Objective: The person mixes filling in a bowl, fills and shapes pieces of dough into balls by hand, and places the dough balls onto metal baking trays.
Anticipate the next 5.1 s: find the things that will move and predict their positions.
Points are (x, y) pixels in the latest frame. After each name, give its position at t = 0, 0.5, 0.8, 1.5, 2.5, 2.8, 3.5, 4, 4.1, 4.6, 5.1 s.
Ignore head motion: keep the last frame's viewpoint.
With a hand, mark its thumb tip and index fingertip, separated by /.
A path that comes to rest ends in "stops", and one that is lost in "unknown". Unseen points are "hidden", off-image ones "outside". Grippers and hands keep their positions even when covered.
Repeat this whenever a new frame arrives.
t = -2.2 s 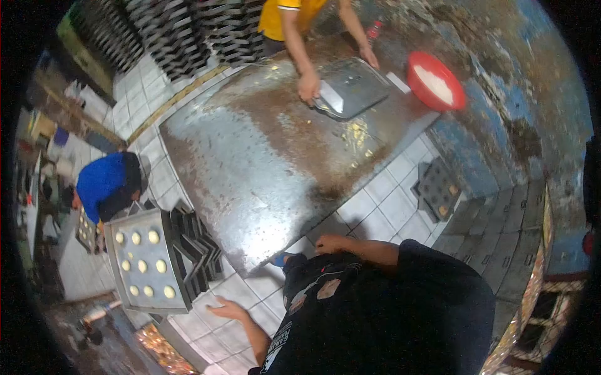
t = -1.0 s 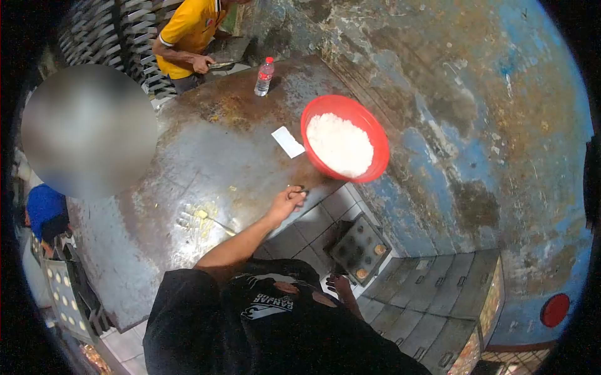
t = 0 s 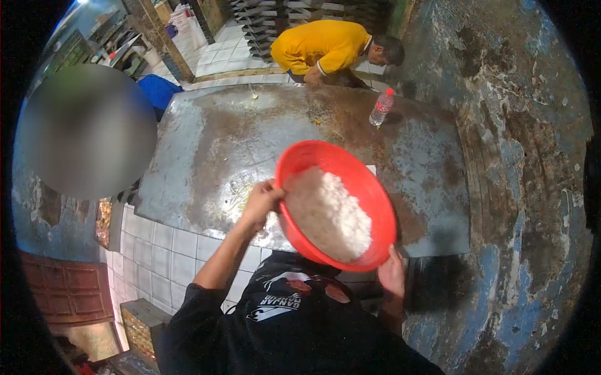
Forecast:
red plastic bowl of white filling: (335, 206) (281, 140) stops
metal spoon: (258, 207) (258, 207) (258, 207) (258, 207) (240, 177) (244, 170) (252, 158) (257, 150) (277, 128) (295, 133) (271, 124)
left hand: (284, 191)/(286, 191) (225, 151)/(232, 151) (223, 155)/(226, 160) (203, 303)/(205, 301) (174, 270)/(177, 272) (172, 239)/(177, 241) (231, 159)/(235, 159) stops
right hand: (393, 244)/(385, 236) (320, 158)/(315, 158) (311, 177)/(307, 183) (291, 294)/(294, 301) (237, 186)/(237, 193) (288, 166)/(294, 168) (262, 155)/(263, 156) (260, 152)/(264, 156) (277, 128)/(281, 134) (290, 136)/(294, 141) (272, 123)/(275, 127)

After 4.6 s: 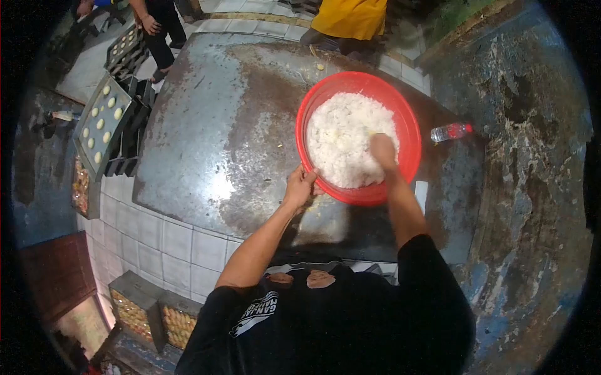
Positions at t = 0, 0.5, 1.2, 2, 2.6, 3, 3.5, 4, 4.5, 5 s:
metal spoon: (373, 135) (351, 118) (353, 134) (342, 169) (350, 184) (365, 135) (369, 162) (366, 154) (363, 146) (376, 146)
left hand: (316, 171)/(318, 169) (316, 170)/(317, 168) (316, 168)/(318, 165) (317, 168)/(318, 167) (318, 169)/(320, 168) (317, 170)/(318, 170) (303, 194)/(303, 202) (225, 241)/(228, 243) (194, 281)/(197, 282) (194, 298)/(196, 299)
right hand: (372, 141)/(373, 147) (360, 123)/(360, 127) (357, 144)/(355, 148) (354, 175)/(354, 178) (360, 181)/(362, 183) (367, 142)/(364, 148) (380, 166)/(383, 171) (386, 162)/(389, 162) (369, 164)/(372, 165) (387, 160)/(386, 158)

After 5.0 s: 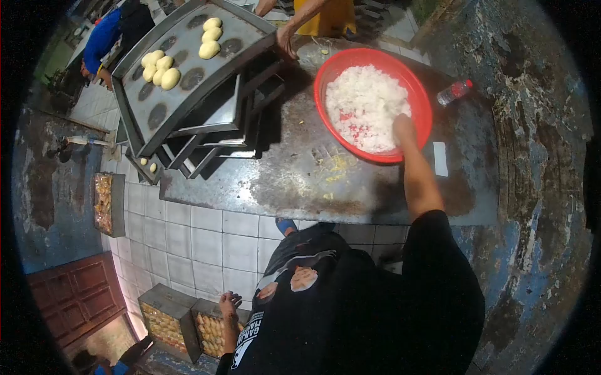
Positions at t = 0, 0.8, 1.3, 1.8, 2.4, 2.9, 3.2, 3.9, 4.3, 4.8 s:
metal spoon: (389, 110) (390, 122) (394, 104) (412, 94) (406, 139) (443, 137) (416, 148) (422, 181) (378, 173) (339, 194)
left hand: (228, 289)/(230, 290) (259, 277)/(259, 278) (265, 277)/(264, 277) (264, 290)/(266, 290) (235, 250)/(236, 252) (243, 244)/(243, 245) (256, 251)/(255, 251) (270, 264)/(268, 264) (264, 275)/(262, 275) (261, 273)/(261, 275)
right hand: (401, 119)/(400, 119) (399, 123)/(397, 123) (401, 112)/(399, 114) (418, 110)/(417, 112) (411, 149)/(407, 160) (438, 154)/(430, 152) (418, 159)/(418, 165) (422, 190)/(420, 193) (380, 183)/(380, 183) (353, 194)/(353, 201)

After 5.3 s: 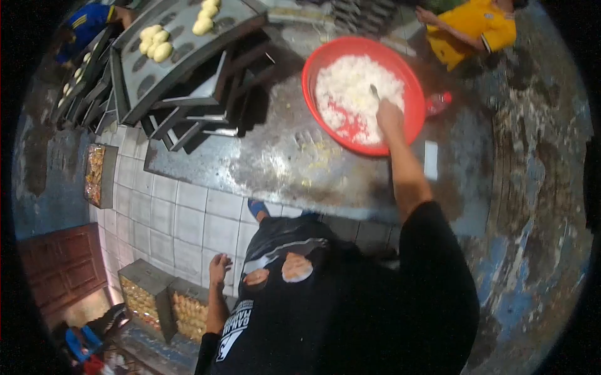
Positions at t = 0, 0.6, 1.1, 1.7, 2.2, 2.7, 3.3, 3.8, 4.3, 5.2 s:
metal spoon: (376, 94) (365, 155) hidden hidden hidden hidden (361, 179) stops
pale yellow dough ball: (202, 25) (202, 25) (202, 25) (211, 24) (153, 71) (313, 174) (297, 164) (290, 112) (330, 111) (321, 172)
left hand: (224, 254)/(227, 256) (239, 257)/(240, 257) (203, 209)/(196, 200) (142, 117)/(133, 106) (129, 102)/(124, 89) (295, 156)/(308, 172) (313, 179)/(311, 152) (301, 107)/(298, 91) (336, 117)/(328, 103) (347, 200)/(344, 173)
right hand: (383, 104)/(385, 107) (382, 166)/(377, 171) (342, 185)/(342, 180) (203, 17)/(226, 18) (152, 78)/(157, 68) (309, 190)/(311, 174) (354, 124)/(360, 126) (346, 104)/(348, 102) (336, 129)/(332, 103) (356, 190)/(358, 179)

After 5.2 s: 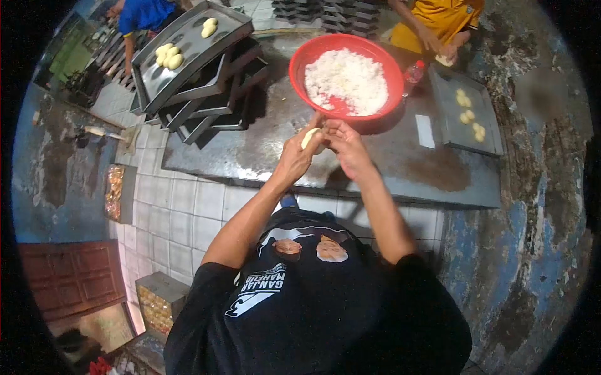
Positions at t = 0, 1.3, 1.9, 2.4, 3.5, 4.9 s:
pale yellow dough ball: (310, 138) hidden (192, 57) stops
pale yellow dough ball: (175, 62) (175, 62) (175, 62) (188, 104) (273, 110) (306, 135)
left hand: (321, 135)/(318, 118) (122, 125)/(127, 120) (123, 116)/(126, 110) (154, 104)/(164, 96) (276, 106)/(277, 94) (317, 126)/(320, 125)
right hand: (328, 127)/(330, 120) (182, 60)/(187, 50) (162, 53)/(173, 54) (159, 108)/(160, 97) (324, 98)/(326, 93) (327, 133)/(339, 112)

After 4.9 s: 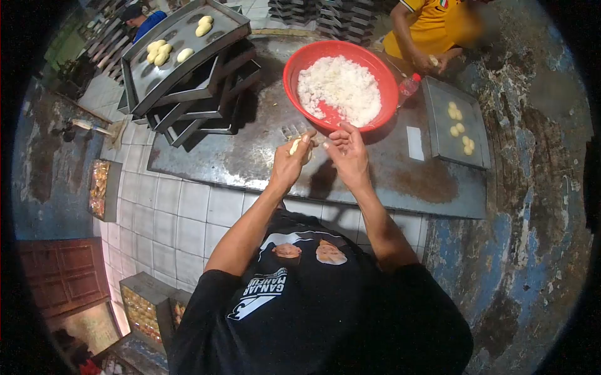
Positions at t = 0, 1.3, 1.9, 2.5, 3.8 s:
pale yellow dough ball: (299, 147) (151, 85) stops
pale yellow dough ball: (161, 58) (161, 58) (161, 58) (235, 137) (290, 98)
left hand: (312, 141)/(314, 138) (116, 146)/(115, 140) (110, 134)/(107, 126) (196, 118)/(209, 128) (291, 90)/(285, 78)
right hand: (321, 148)/(335, 126) (143, 91)/(139, 83) (142, 60)/(153, 55) (210, 147)/(213, 133) (304, 76)/(303, 75)

